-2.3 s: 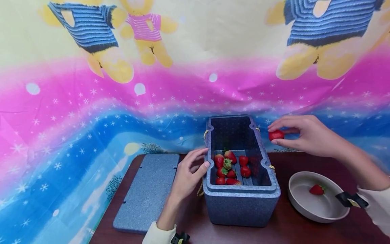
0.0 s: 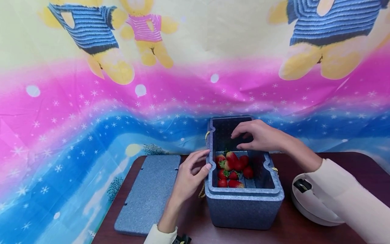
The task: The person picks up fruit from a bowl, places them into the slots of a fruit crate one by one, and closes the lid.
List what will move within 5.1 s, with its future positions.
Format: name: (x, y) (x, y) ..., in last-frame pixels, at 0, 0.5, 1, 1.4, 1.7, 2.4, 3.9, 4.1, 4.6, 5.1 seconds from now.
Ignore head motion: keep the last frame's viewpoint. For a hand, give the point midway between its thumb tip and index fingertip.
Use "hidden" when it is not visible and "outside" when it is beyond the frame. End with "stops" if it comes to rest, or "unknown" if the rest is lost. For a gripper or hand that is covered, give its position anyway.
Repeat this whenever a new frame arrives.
red strawberry with green leaves: (322, 193) (322, 193) (322, 193) (322, 193) (322, 193) (314, 195) (310, 158) (302, 150) (279, 138) (258, 133)
right hand: (236, 144) (258, 139) (286, 151) (311, 172) (320, 187) (311, 199) (313, 161) (304, 153) (280, 141) (259, 135)

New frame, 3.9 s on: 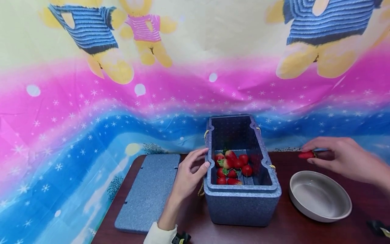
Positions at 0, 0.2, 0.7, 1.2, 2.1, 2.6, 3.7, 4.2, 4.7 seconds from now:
red strawberry with green leaves: (307, 155) (298, 147) (276, 136) (256, 132) (228, 139) (228, 144) (235, 159) stops
right hand: (309, 158) (301, 151) (278, 140) (257, 134) (229, 142) (229, 148) (258, 145) (281, 158) (292, 179)

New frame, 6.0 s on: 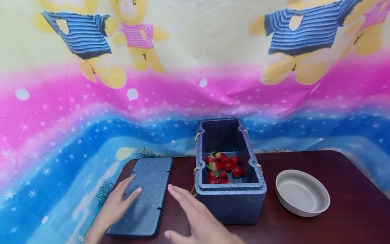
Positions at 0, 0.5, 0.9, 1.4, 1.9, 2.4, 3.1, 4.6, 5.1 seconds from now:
blue-gray foam crate lid: (143, 195) (143, 195) (143, 195) (141, 196) (138, 192) (135, 183) (170, 162) (227, 145) (229, 146)
left hand: (140, 181) (126, 182) (128, 184) (130, 187) (120, 185) (110, 181) (145, 162) (205, 145) (206, 147)
right hand: (167, 209) (168, 195) (164, 196) (160, 200) (160, 197) (162, 190) (197, 169) (255, 147) (256, 149)

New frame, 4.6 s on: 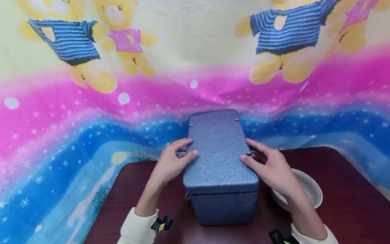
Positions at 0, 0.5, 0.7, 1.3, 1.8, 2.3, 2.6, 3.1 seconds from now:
left hand: (197, 146) (198, 147) (198, 149) (198, 150) (197, 148) (199, 130) (204, 129) unknown
right hand: (245, 146) (246, 148) (246, 148) (245, 149) (245, 147) (236, 124) (231, 123) (231, 126)

